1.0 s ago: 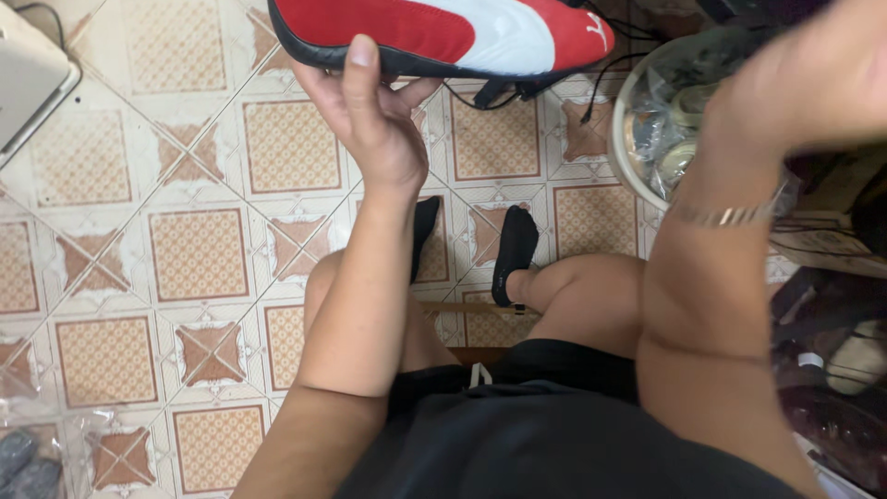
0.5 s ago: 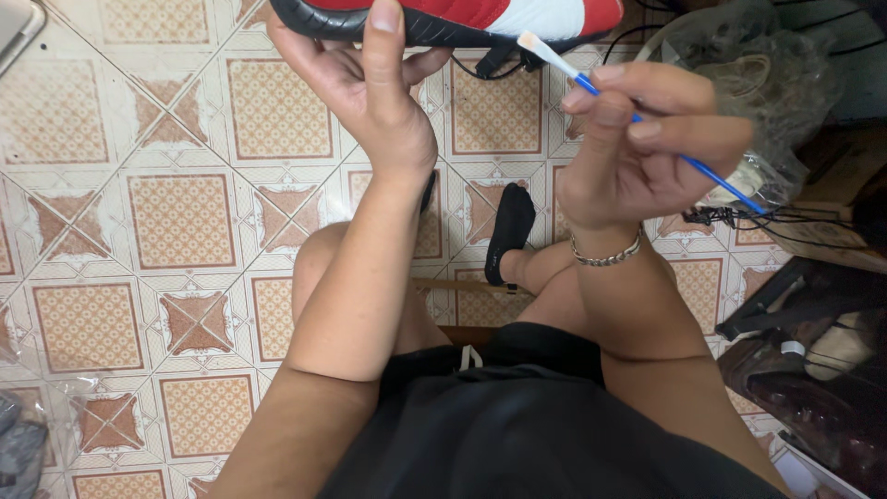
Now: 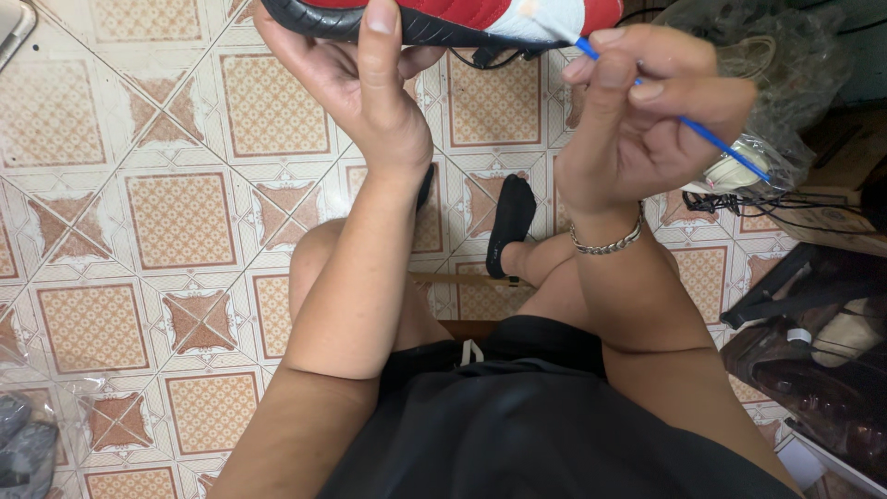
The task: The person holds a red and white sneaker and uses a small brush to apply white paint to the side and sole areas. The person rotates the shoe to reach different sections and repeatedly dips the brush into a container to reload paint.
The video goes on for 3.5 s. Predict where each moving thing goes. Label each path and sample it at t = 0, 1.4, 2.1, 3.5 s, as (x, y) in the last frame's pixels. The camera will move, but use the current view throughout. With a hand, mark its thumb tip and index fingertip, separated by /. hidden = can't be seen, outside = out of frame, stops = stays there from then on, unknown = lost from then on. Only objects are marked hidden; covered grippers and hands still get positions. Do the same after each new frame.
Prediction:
small blue paintbrush: (646, 87) (645, 106) (649, 111) (652, 113)
left hand: (374, 18)/outside (391, 30)/outside (393, 34)/outside (390, 43)/outside
right hand: (616, 60)/(659, 85) (609, 74)/(655, 103) (614, 75)/(655, 104) (623, 79)/(667, 103)

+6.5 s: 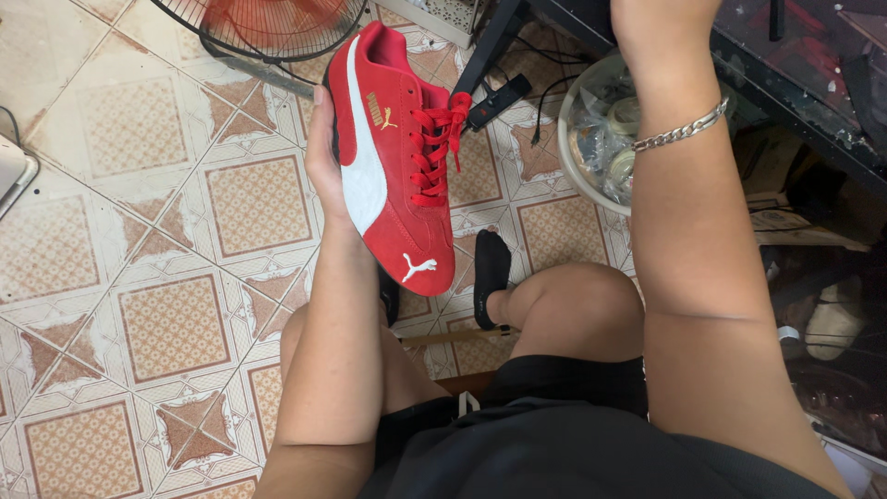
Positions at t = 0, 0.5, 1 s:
red and white sneaker: (395, 155) (397, 158) (409, 170)
left hand: (315, 94)/(356, 76) (317, 92)/(362, 75) (332, 116)/(355, 111)

